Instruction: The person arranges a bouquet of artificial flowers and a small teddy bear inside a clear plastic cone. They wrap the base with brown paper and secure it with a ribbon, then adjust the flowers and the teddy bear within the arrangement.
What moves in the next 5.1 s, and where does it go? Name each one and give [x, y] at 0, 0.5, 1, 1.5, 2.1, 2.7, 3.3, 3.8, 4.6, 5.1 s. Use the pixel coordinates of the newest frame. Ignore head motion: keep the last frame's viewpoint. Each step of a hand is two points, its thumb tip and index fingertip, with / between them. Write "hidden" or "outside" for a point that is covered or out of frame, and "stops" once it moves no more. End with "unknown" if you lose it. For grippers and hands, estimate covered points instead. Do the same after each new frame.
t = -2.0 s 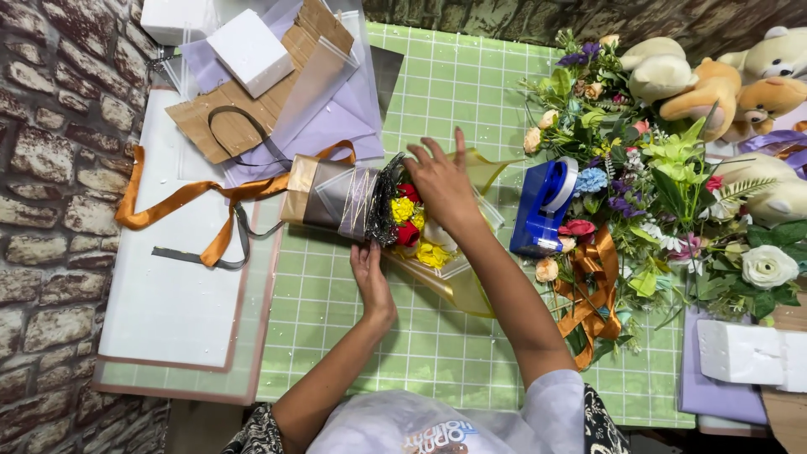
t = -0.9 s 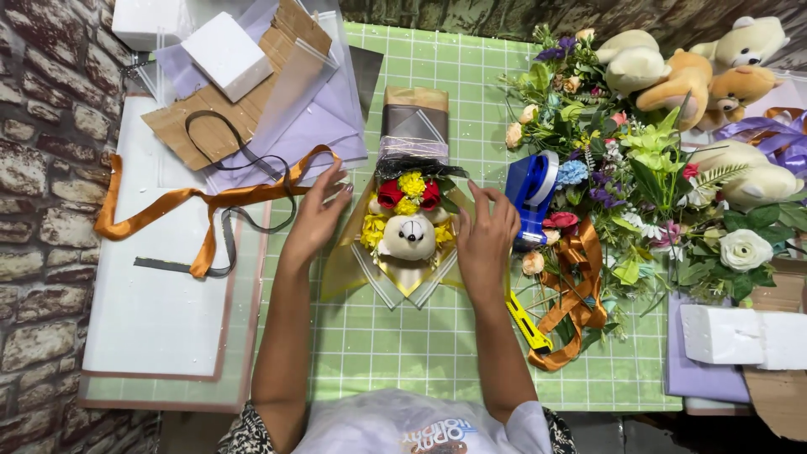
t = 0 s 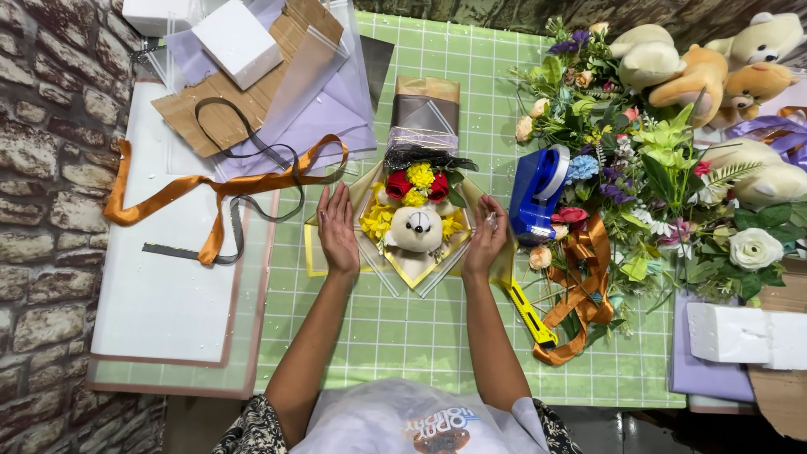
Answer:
left hand: [323, 213]/[325, 186] [361, 212]/[357, 191] [365, 213]/[368, 195] [356, 214]/[370, 198] [410, 251]/[411, 211] [412, 248]/[412, 212] [421, 246]/[412, 210] [426, 251]/[414, 211] [424, 251]/[411, 209] [412, 245]/[408, 209]
right hand: [490, 216]/[491, 198] [453, 223]/[466, 196] [447, 222]/[476, 196] [453, 229]/[465, 212] [428, 237]/[432, 206] [408, 264]/[403, 228] [456, 238]/[481, 209] [437, 240]/[423, 214] [429, 221]/[441, 183] [442, 222]/[448, 189]

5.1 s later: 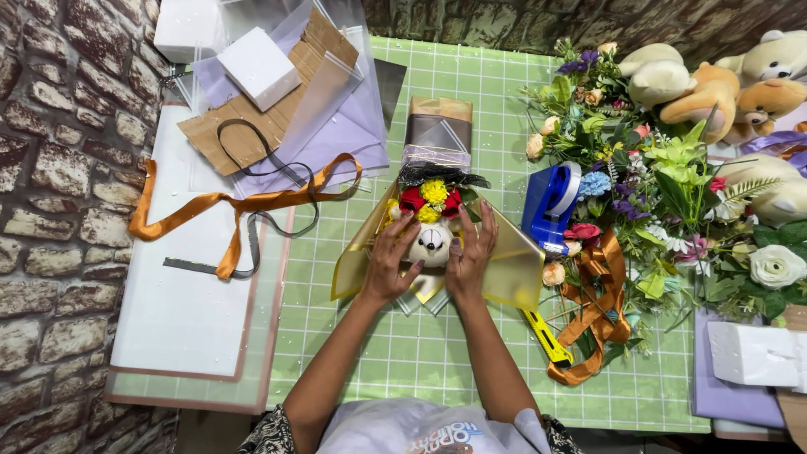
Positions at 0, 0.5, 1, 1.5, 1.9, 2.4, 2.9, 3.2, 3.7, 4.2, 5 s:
left hand: [424, 261]/[420, 226] [420, 255]/[418, 225] [410, 195]/[408, 177] [411, 178]/[399, 156] [387, 226]/[385, 211] [388, 226]/[390, 208] [370, 235]/[379, 211] [390, 244]/[393, 229] [398, 239]/[397, 220] [496, 276]/[510, 271] [510, 260]/[517, 258]
right hand: [454, 239]/[459, 206] [458, 241]/[468, 208] [452, 243]/[453, 210] [450, 242]/[451, 211] [452, 242]/[450, 215] [464, 238]/[486, 212] [485, 230]/[488, 219] [464, 238]/[467, 232] [488, 235]/[484, 229] [589, 232]/[582, 230] [666, 270]/[669, 256]

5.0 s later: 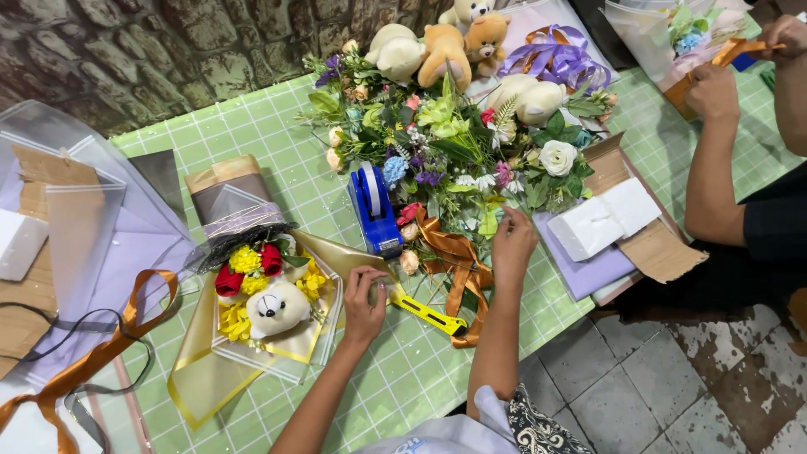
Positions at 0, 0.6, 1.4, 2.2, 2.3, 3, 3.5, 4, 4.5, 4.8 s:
small yellow flower sprig: [494, 202] [512, 202] [384, 258] [361, 258] [348, 263] [297, 274] [259, 290] [191, 342] [145, 375] [137, 367]
small yellow flower sprig: hidden hidden hidden [417, 135] [417, 135] [427, 140] [409, 131] [299, 320] [315, 311] [309, 305]
left hand: [380, 282]/[386, 276] [381, 286]/[386, 281] [383, 258]/[386, 250] [359, 256]/[359, 252] [347, 259]/[348, 256] [308, 265]/[307, 259] [270, 280]/[270, 276] [219, 334]/[214, 325] [203, 350]/[193, 343] [225, 349]/[219, 339]
right hand: [506, 222]/[502, 209] [513, 205]/[515, 201] [425, 191]/[417, 182] [422, 147]/[432, 131] [423, 141]/[430, 136] [429, 157]/[428, 138] [419, 130]/[422, 127] [310, 320]/[310, 315] [315, 325]/[326, 314] [310, 322]/[315, 307]

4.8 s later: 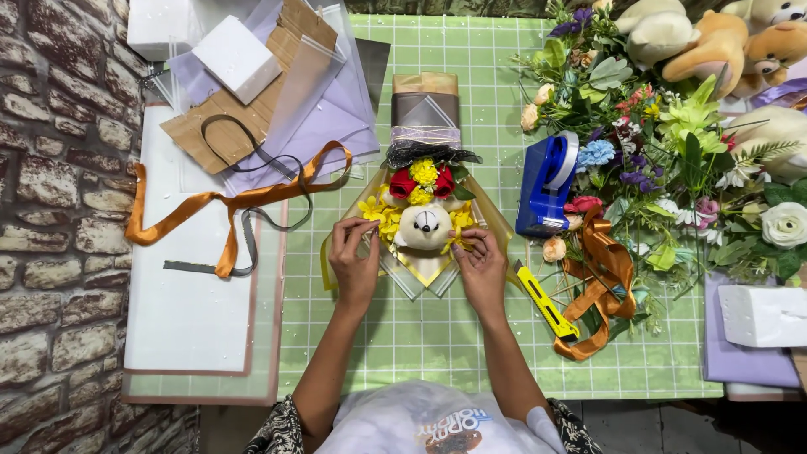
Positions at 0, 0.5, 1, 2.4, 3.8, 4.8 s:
wrapped flower bouquet with teddy bear: [424, 180] [426, 181] [404, 187] stops
small yellow flower sprig: [460, 230] [467, 224] [463, 235] [453, 222] [441, 217] [442, 216]
left hand: [374, 234]/[377, 223] [455, 231]/[456, 215] [419, 230]/[417, 214] [429, 225]/[434, 206] [426, 220]/[421, 211] [426, 221]/[422, 210]
right hand: [454, 245]/[464, 234] [468, 238]/[477, 230] [477, 240]/[472, 227] [468, 233]/[462, 218] [456, 215]/[444, 198] [450, 219]/[445, 205]

